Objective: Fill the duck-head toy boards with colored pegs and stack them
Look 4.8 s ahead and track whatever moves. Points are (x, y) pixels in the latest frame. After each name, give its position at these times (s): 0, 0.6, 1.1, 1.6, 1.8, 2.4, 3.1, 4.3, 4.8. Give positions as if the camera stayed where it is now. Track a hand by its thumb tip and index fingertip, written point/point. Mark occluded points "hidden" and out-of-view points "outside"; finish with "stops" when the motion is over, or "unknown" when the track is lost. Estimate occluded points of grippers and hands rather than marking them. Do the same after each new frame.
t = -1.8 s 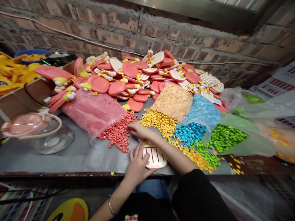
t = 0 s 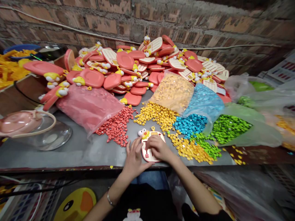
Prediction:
red peg: (147, 147) (146, 150) (146, 153) stops
red peg: hidden hidden hidden hidden hidden (159, 143) hidden (145, 151) (145, 151)
left hand: (152, 159)/(145, 144) (133, 157)/(126, 148) (151, 157)/(148, 141) (152, 161)/(150, 152) (152, 161)/(149, 153) (153, 163)/(148, 154) (152, 163)/(149, 144) (153, 163)/(147, 150) (151, 164)/(147, 150)
right hand: (152, 147)/(147, 150) (134, 148)/(129, 147) (160, 137)/(157, 139) (162, 137)/(158, 137) (162, 137)/(158, 136) (162, 144)/(161, 146) (147, 151)/(146, 149) (160, 122)/(158, 122) (161, 136)/(158, 137)

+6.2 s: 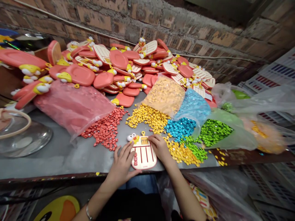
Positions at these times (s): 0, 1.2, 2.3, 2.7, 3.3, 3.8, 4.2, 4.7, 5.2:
yellow peg: hidden hidden hidden hidden (150, 131) (148, 140) (146, 147) (142, 154) (142, 154)
right hand: (150, 140)/(146, 140) (151, 129)/(149, 130) (155, 133)/(151, 133) (152, 129)/(148, 130) (153, 136)/(150, 135) (152, 141)/(149, 143) (148, 148)/(145, 151) (157, 137)/(156, 136) (153, 142)/(150, 143)

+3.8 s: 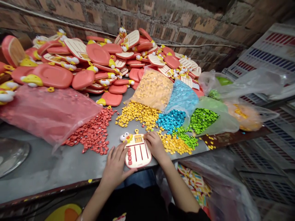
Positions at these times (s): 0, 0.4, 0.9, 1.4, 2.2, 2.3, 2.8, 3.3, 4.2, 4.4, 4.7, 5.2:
yellow peg: (140, 137) (139, 145) (136, 152) (136, 152) (136, 160) stops
yellow peg: hidden hidden hidden hidden (134, 147) (133, 149) (136, 157) hidden hidden hidden (135, 158) (135, 158)
yellow peg: hidden hidden hidden hidden hidden hidden hidden hidden (142, 144) (132, 147) hidden hidden
left hand: (134, 165)/(130, 149) (134, 166)/(130, 149) (134, 167)/(130, 150) (135, 168)/(131, 150) (134, 167)/(136, 154) (134, 166)/(133, 152) (133, 165)/(136, 155) (133, 166)/(137, 155) (132, 165)/(135, 156) (132, 166)/(135, 155) (132, 165)/(131, 145) (132, 165)/(134, 146)
right hand: (145, 138)/(142, 140) (140, 145)/(138, 149) (149, 133)/(148, 132) (145, 139)/(142, 141) (138, 146)/(136, 148) (135, 150)/(134, 153) (157, 138)/(154, 137) (145, 138)/(143, 140) (142, 144)/(141, 142) (134, 147)/(132, 148) (148, 143)/(145, 143) (158, 139)/(155, 140)

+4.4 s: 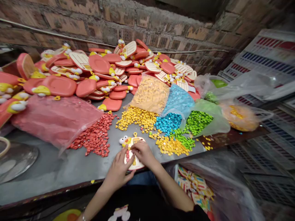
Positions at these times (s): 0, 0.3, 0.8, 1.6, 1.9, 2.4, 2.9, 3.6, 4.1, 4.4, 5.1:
yellow peg: (131, 149) hidden hidden (134, 156) stops
left hand: (132, 167)/(135, 157) (131, 166)/(130, 147) (132, 166)/(133, 148) (132, 169)/(135, 155) (131, 168)/(133, 150) (132, 169)/(132, 152) (139, 167)/(138, 153) (138, 165)/(138, 151) (142, 169)/(141, 159) stops
right hand: (133, 149)/(132, 150) (146, 145)/(143, 145) (156, 141)/(153, 142) (138, 148)/(136, 150) (138, 149)/(136, 144) (163, 128)/(159, 128) (145, 139)/(143, 141) (140, 157)/(138, 151) (163, 132)/(161, 133) (164, 133)/(161, 134) (154, 136)/(152, 135)

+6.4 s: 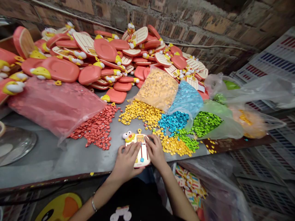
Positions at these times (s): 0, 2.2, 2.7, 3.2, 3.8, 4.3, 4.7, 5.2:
blue peg: hidden hidden hidden hidden hidden (147, 139) (145, 146) (141, 150)
right hand: (148, 144)/(143, 137) (146, 138)/(144, 140) (144, 148)/(146, 146) (145, 151)/(139, 152) (171, 135)/(169, 136) (148, 140)/(146, 141) (146, 147)/(146, 146) (157, 145)/(155, 140)

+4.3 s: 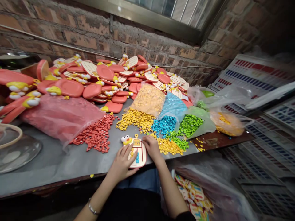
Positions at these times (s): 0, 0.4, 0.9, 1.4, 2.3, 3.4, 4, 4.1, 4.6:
blue peg: (142, 141) (141, 147) (137, 151) stops
green peg: hidden hidden hidden (183, 140) (141, 138) stops
right hand: (143, 141)/(141, 142) (142, 147)/(142, 147) (150, 144)/(148, 140) (182, 142)/(180, 140) (142, 139)/(139, 139) (141, 140)/(144, 139) stops

